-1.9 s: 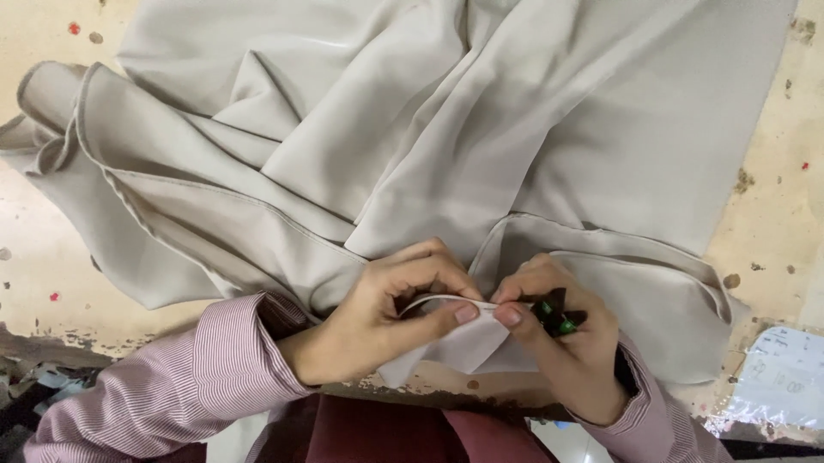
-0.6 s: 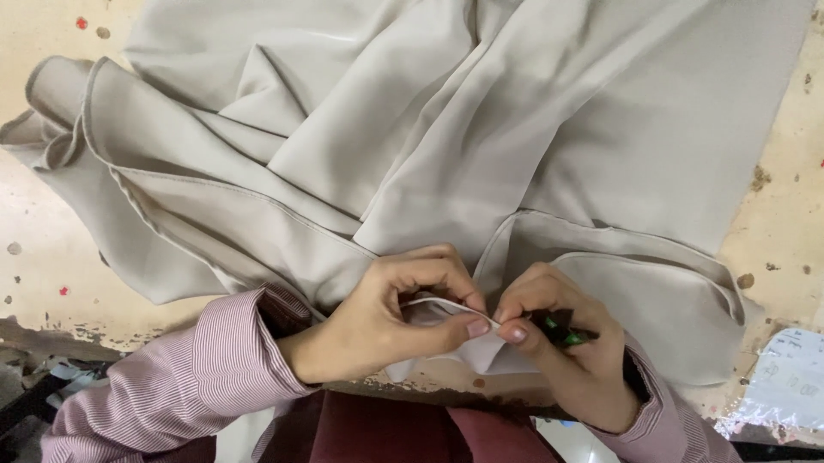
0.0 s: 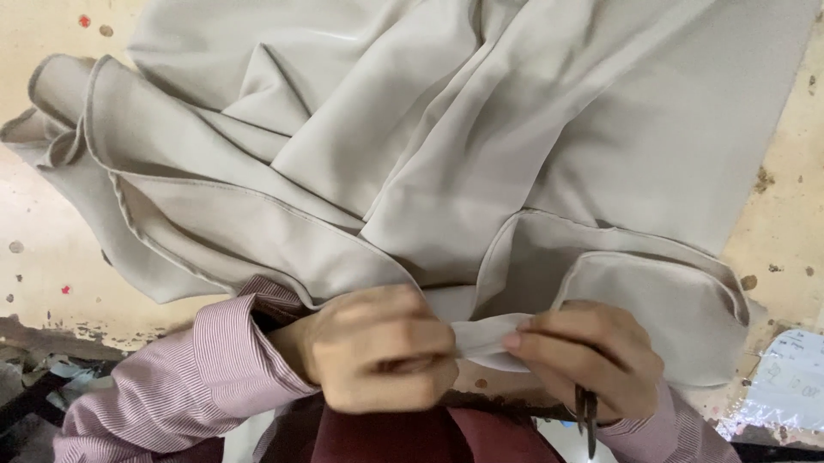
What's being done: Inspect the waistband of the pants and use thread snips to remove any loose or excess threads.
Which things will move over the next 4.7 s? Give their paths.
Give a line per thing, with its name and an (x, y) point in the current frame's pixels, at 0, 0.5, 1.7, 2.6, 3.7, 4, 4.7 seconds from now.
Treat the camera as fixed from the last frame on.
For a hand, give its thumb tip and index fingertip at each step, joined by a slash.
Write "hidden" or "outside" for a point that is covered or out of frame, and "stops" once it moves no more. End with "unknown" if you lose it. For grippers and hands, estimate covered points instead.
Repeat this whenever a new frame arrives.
green thread snips: (587, 412) (592, 405) (585, 345) (602, 328) (574, 297) (566, 303) (546, 300)
left hand: (454, 361)/(448, 366) (446, 370)/(460, 355) (484, 317)/(491, 307) (480, 299)/(491, 310) (482, 305)/(496, 323) (479, 314)/(490, 316) (464, 274)/(469, 283)
right hand: (521, 343)/(512, 336) (522, 357)/(522, 343) (510, 319)/(515, 312) (521, 308)/(526, 305) (554, 325)/(551, 275) (542, 317)/(536, 277) (524, 297)/(535, 277)

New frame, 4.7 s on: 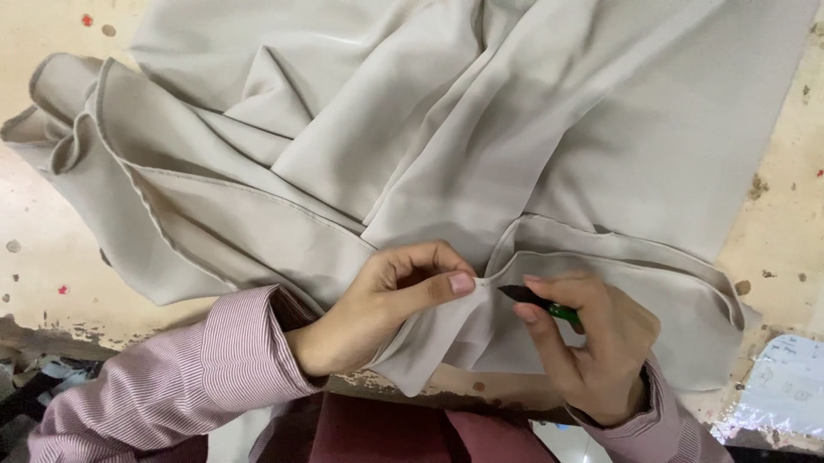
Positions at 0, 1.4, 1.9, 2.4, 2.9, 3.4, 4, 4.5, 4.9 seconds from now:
green thread snips: (547, 306) (543, 310) (549, 309) (544, 327) (568, 301) (533, 322) (532, 321) (564, 337) (550, 319)
left hand: (467, 280)/(472, 288) (476, 290)/(478, 299) (475, 290)/(478, 299) (479, 302)/(484, 307) (469, 300)/(477, 312) (472, 298)/(491, 309) (473, 302)/(488, 317) (483, 316)/(492, 318) (491, 314)/(494, 309)
right hand: (525, 303)/(536, 283) (515, 309)/(523, 299) (526, 311)/(533, 294) (514, 308)/(513, 310) (533, 325)/(539, 279) (512, 326)/(522, 301) (514, 324)/(521, 302) (524, 310)/(522, 305) (517, 309)/(508, 309)

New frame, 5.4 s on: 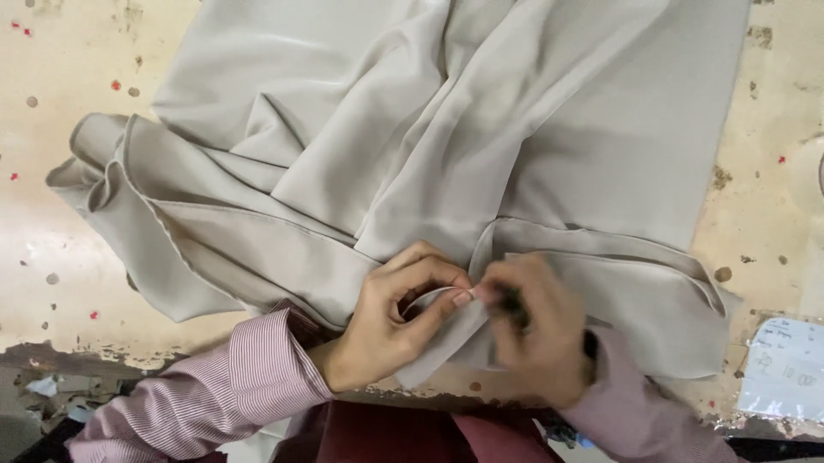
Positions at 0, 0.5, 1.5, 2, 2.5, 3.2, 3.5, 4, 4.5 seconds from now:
green thread snips: (511, 305) (566, 291) (555, 315) (553, 322) (529, 314) (537, 299) (520, 299) (514, 302) (521, 300)
left hand: (461, 291)/(469, 291) (481, 306)/(486, 308) (476, 326)/(472, 313) (474, 321)/(472, 305) (474, 316)/(477, 300) (464, 299)/(476, 299) stops
right hand: (496, 308)/(478, 295) (519, 298)/(518, 306) (508, 296)/(495, 294) (499, 313)/(491, 303) (494, 300)/(489, 304) (522, 304)/(521, 271) (502, 306)/(505, 286) (497, 306)/(502, 288) (503, 306)/(507, 287)

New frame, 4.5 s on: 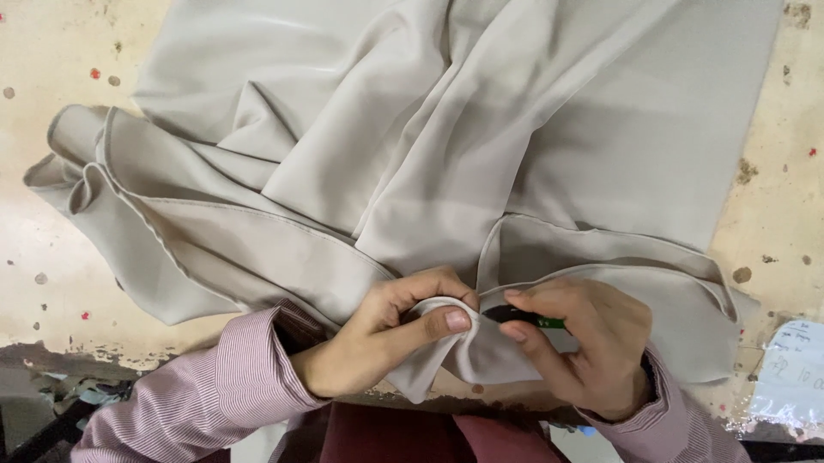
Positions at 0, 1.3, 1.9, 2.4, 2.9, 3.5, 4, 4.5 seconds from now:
left hand: (465, 314)/(477, 319) (464, 317)/(477, 321) (465, 317)/(478, 318) (469, 313)/(473, 307) (476, 324)/(477, 320) (469, 327)/(474, 327) (467, 338)/(467, 321) (468, 334)/(466, 316)
right hand: (511, 324)/(516, 303) (504, 326)/(512, 303) (504, 326)/(510, 303) (480, 320)/(480, 314) (502, 308)/(499, 309) (492, 312)/(507, 289) (514, 323)/(524, 290) (499, 328)/(507, 307)

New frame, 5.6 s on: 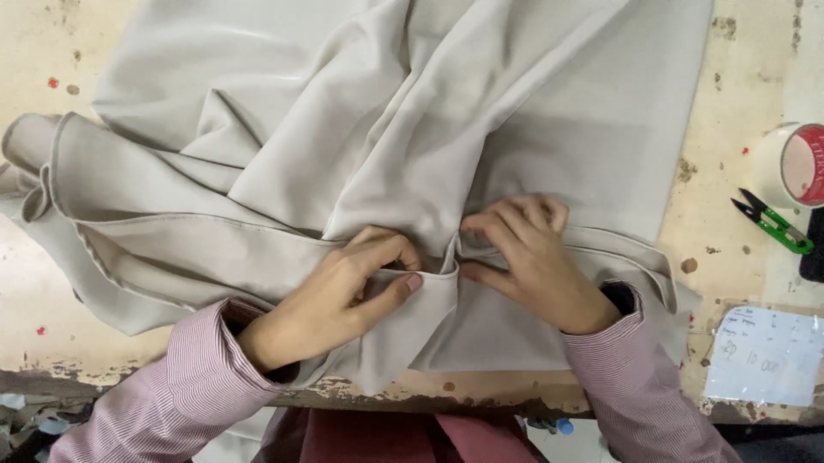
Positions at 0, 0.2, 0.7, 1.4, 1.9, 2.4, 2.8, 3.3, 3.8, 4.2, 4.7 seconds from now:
light grey pants: (393, 190) (396, 189) (401, 185) (393, 186) (392, 181) (392, 179) (388, 178) (406, 165) (421, 169) (421, 172) (426, 162)
green thread snips: (774, 223) (774, 223) (774, 223) (774, 223) (774, 223) (774, 223) (756, 239) (583, 277) (580, 244) (561, 283) (552, 269)
left hand: (417, 279)/(416, 278) (412, 281)/(408, 281) (387, 283)/(383, 281) (386, 281)/(398, 249) (360, 290)/(346, 292) (348, 224)/(381, 219) (395, 246)/(384, 227) (486, 293)/(499, 289) (478, 273)/(483, 272) (492, 279)/(494, 273) (488, 272)/(489, 264)
right hand: (456, 272)/(469, 233) (516, 276)/(512, 255) (614, 255)/(621, 257) (588, 274)/(602, 255) (615, 269)/(613, 272) (754, 186)/(747, 175) (754, 226)/(769, 212) (537, 299)/(521, 253) (578, 266)/(579, 229) (528, 284)/(551, 260) (518, 272)/(541, 253)

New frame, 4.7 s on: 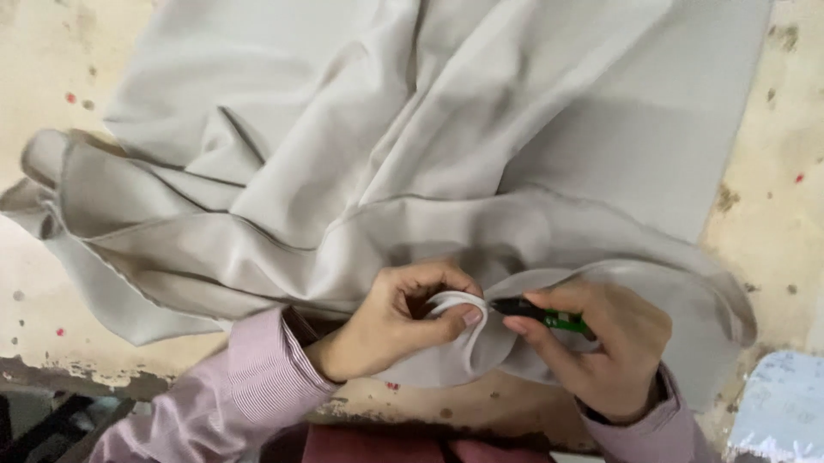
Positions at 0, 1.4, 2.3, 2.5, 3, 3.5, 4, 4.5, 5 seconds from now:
light grey pants: (418, 190) (427, 201) (500, 138) (488, 134) (478, 138) (468, 175) (453, 217) (407, 197) (438, 204)
green thread snips: (546, 315) (798, 234) outside outside outside outside hidden hidden hidden
left hand: (477, 313)/(480, 303) (444, 269)/(452, 260) (347, 186)/(338, 192) (308, 174)/(294, 182) (280, 189)/(271, 168) (401, 326)/(408, 301) (171, 38)/outside outside unknown
right hand: (509, 315)/(535, 297) (757, 218)/(792, 222) (761, 304)/(725, 276) (791, 285)/(753, 271) outside unknown

